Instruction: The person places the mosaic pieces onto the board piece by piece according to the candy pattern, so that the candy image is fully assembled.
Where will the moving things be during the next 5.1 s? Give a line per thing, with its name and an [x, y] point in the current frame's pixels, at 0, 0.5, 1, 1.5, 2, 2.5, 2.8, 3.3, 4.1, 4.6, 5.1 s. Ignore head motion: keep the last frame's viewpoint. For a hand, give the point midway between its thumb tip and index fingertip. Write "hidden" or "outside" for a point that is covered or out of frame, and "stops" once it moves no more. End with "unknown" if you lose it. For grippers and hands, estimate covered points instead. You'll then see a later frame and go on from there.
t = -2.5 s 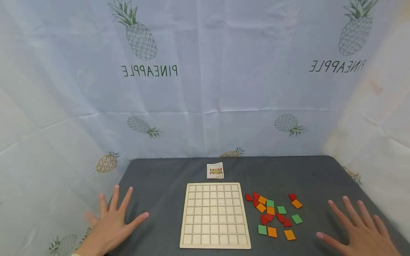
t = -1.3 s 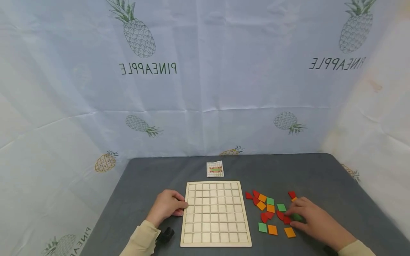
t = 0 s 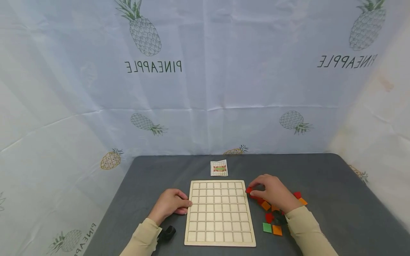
red quarter-circle tile: [249, 190] [243, 197] stops
orange square tile: [303, 202] [303, 202] [303, 202] [303, 202] [303, 202] [303, 202] [303, 202] [302, 201] [301, 201] [299, 200] [265, 197]
right hand: [250, 194] [245, 201] [244, 203] [244, 203] [244, 203] [244, 203] [244, 202] [288, 199] [304, 207] [301, 206] [266, 203]

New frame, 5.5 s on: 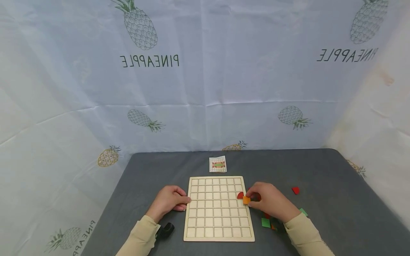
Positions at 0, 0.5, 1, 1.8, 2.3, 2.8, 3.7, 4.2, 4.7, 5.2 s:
red quarter-circle tile: [284, 211] [284, 211] [284, 211] [284, 211] [284, 211] [284, 211] [284, 210] [271, 205] [245, 208] [244, 210]
right hand: [248, 205] [244, 208] [244, 207] [245, 207] [245, 205] [274, 205] [287, 217] [273, 214] [248, 214] [247, 216]

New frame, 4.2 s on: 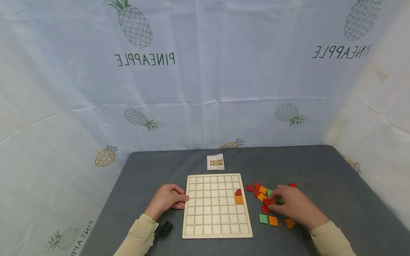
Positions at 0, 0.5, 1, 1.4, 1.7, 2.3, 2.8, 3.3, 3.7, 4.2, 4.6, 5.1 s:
red quarter-circle tile: [268, 202] [242, 205] [241, 207] stops
red quarter-circle tile: [250, 188] [250, 188] [250, 188] [250, 188] [250, 188] [250, 188] [250, 188] [250, 188] [249, 187] [249, 187] [239, 188] [229, 192]
right hand: [270, 210] [245, 211] [244, 213] [244, 213] [244, 213] [245, 211] [257, 198] [252, 191] [249, 192] [249, 191] [240, 192] [231, 197]

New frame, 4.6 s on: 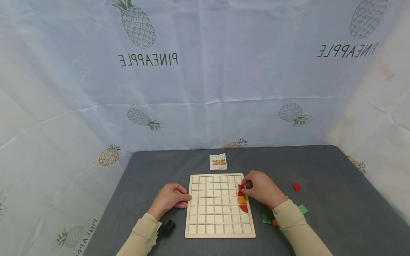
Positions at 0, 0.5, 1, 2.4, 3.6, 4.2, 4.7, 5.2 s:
red quarter-circle tile: [242, 188] [232, 192] stops
green square tile: [303, 209] [303, 209] [303, 209] hidden [286, 200] [243, 196] [235, 201] [234, 200]
right hand: [243, 192] [234, 197] [233, 197] [290, 205] [289, 208] [245, 202] [237, 205] [237, 204]

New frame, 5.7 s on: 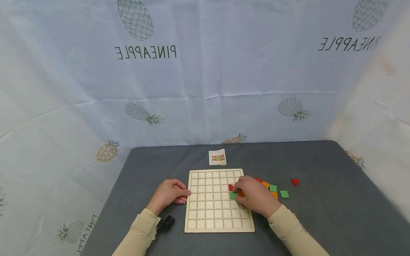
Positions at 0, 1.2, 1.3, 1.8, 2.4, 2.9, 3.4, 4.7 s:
red quarter-circle tile: [295, 182] [295, 182] [295, 182] [295, 182] [295, 182] [295, 182] [295, 182] [241, 200]
right hand: [236, 199] [277, 210] [280, 209] [286, 199] [286, 189] [299, 187] [297, 188] [239, 207]

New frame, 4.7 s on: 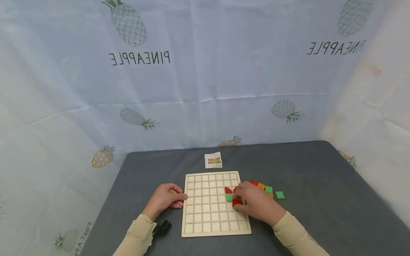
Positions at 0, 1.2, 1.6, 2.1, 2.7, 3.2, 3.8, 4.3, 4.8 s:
green square tile: [280, 195] [280, 195] [280, 195] [280, 195] [280, 195] [280, 196] [246, 185] [224, 196] [221, 198]
right hand: [235, 209] [232, 210] [232, 210] [238, 201] [274, 194] [282, 202] [248, 190] [225, 199] [223, 201]

